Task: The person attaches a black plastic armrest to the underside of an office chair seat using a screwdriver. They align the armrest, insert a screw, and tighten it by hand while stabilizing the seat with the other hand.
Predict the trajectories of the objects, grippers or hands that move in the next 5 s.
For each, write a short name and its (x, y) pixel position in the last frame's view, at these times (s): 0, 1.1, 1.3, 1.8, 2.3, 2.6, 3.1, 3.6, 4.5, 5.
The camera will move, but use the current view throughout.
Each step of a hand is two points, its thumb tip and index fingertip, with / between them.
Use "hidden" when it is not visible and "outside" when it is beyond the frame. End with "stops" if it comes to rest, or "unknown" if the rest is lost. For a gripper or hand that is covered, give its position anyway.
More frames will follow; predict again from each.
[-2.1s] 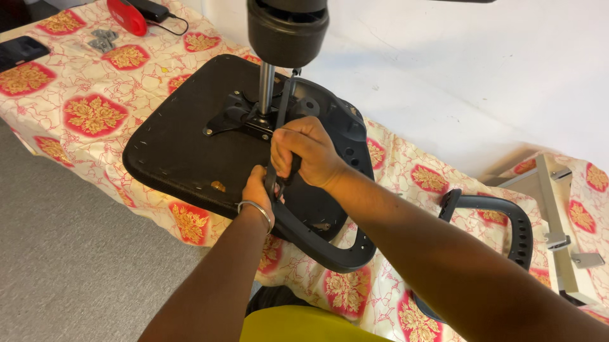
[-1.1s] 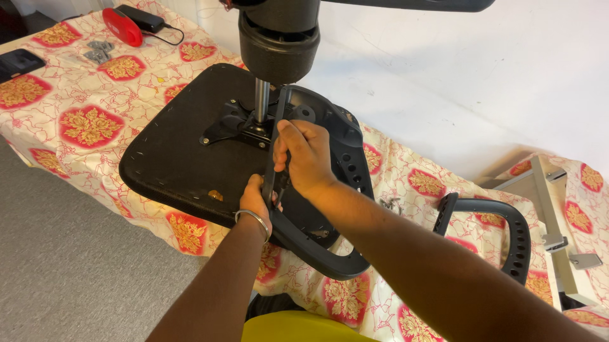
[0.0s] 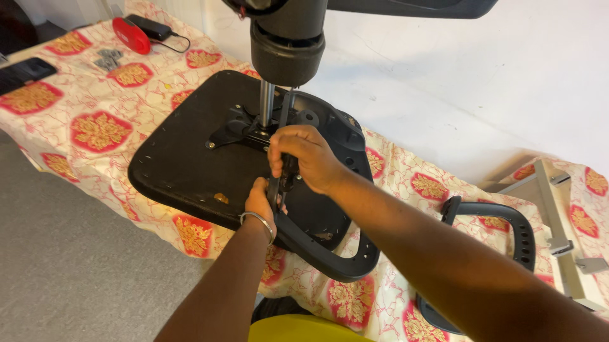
black-handled screwdriver: (287, 171) (298, 173) (294, 176) (296, 174) (294, 179) (296, 177) (295, 165) (288, 171) (301, 152) (416, 198)
right hand: (276, 138)/(274, 157) (282, 149)/(288, 174) (293, 136)/(291, 163) (288, 144)/(278, 159) (287, 150)/(272, 150) (297, 123)/(295, 144) (279, 165)/(275, 153) (289, 180)/(275, 158) (282, 154)/(299, 138) (397, 167)/(401, 164)

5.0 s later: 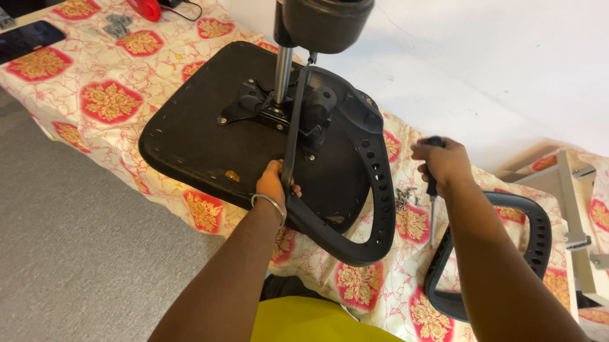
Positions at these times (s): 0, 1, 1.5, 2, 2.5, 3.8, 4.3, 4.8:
black plastic loop armrest: (354, 252) (354, 252) (355, 252) (354, 252) (353, 252) (329, 237) (317, 224) (317, 222)
black-handled screwdriver: (433, 182) (413, 225) (413, 234) (412, 232) (414, 231) (340, 215) (322, 193) (317, 198)
left hand: (279, 159)/(287, 171) (278, 162)/(286, 174) (279, 162)/(287, 174) (279, 163)/(287, 174) (278, 163)/(286, 174) (273, 151)/(256, 143) (282, 165)/(285, 177) (282, 165)/(287, 179)
right hand: (415, 149)/(419, 146) (396, 209)/(407, 206) (401, 212)/(407, 210) (396, 206)/(409, 207) (402, 207)/(410, 207) (310, 192)/(310, 183) (302, 161)/(307, 156) (293, 168)/(297, 168)

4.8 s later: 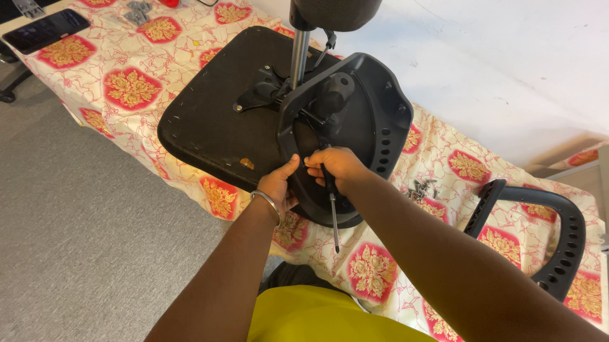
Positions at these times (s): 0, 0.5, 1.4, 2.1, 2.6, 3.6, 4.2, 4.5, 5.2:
black-handled screwdriver: (331, 190) (328, 191) (335, 195) (352, 106) (338, 119) (331, 122) (317, 121) (317, 118) (316, 125)
small metal screw: (306, 161) (302, 165) (305, 165) (303, 168) (301, 165) (302, 166) (301, 168) (301, 167) (299, 172)
left hand: (297, 156)/(302, 170) (298, 155)/(304, 169) (298, 158)/(300, 167) (301, 163)/(291, 167) (294, 158)/(293, 163) (296, 159)/(290, 165) (296, 159)/(291, 164) (294, 161)/(293, 165) (295, 165)/(292, 169)
right hand: (308, 159)/(312, 159) (304, 163)/(309, 161) (309, 161)/(310, 167) (354, 98)/(373, 57) (342, 114)/(355, 78) (332, 116)/(341, 80) (312, 115)/(318, 77) (307, 115)/(312, 72) (313, 129)/(318, 82)

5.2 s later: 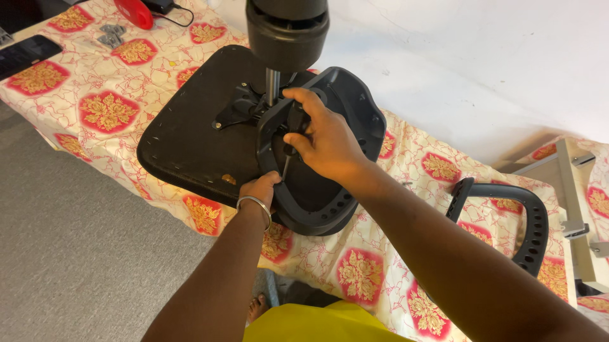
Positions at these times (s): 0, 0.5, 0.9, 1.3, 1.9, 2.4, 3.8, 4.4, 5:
black-handled screwdriver: (293, 138) (306, 138) (308, 141) (302, 139) (312, 135) (313, 136) (309, 136) stops
left hand: (278, 176)/(276, 180) (276, 175)/(273, 181) (276, 176)/(274, 181) (278, 177)/(277, 181) (279, 170)/(265, 183) stops
right hand: (290, 141)/(292, 98) (304, 143)/(309, 93) (307, 144)/(316, 100) (305, 138)/(313, 93) (310, 137)/(319, 90) (309, 136)/(319, 93) (314, 135)/(318, 96) (305, 134)/(308, 91) (294, 137)/(313, 102)

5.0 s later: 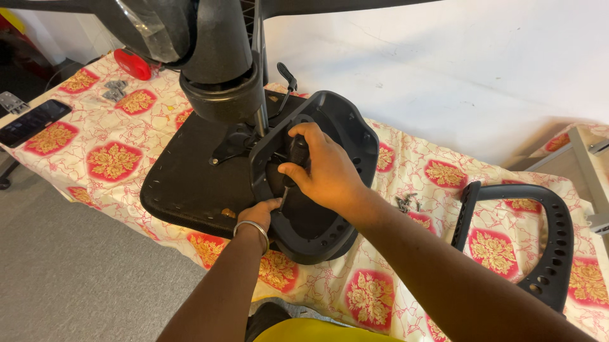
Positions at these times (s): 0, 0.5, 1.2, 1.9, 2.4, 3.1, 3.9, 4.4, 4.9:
right hand: (281, 169)/(296, 133) (285, 171)/(279, 134) (295, 163)/(283, 126) (293, 162)/(283, 126) (290, 164)/(280, 128) (292, 167)/(278, 129) (297, 162)/(281, 130) (289, 162)/(284, 129) (288, 165)/(291, 131)

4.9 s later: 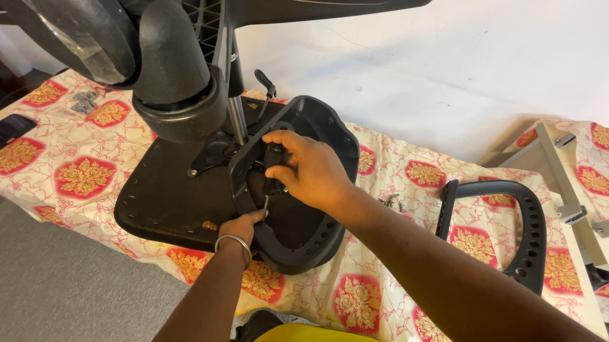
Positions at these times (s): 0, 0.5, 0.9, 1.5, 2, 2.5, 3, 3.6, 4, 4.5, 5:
black-handled screwdriver: (271, 175) (267, 179) (264, 181) (274, 173) (276, 182) (273, 178) (278, 177) (273, 184) (278, 188) (271, 186) (264, 182)
right hand: (268, 174)/(268, 140) (275, 177)/(250, 154) (267, 175)/(249, 153) (270, 173)/(267, 141) (274, 186)/(268, 174) (265, 173)/(267, 160) (268, 170)/(265, 153) (264, 141)/(274, 164) (287, 128)/(285, 154) (261, 160)/(238, 149) (250, 134)/(260, 161)

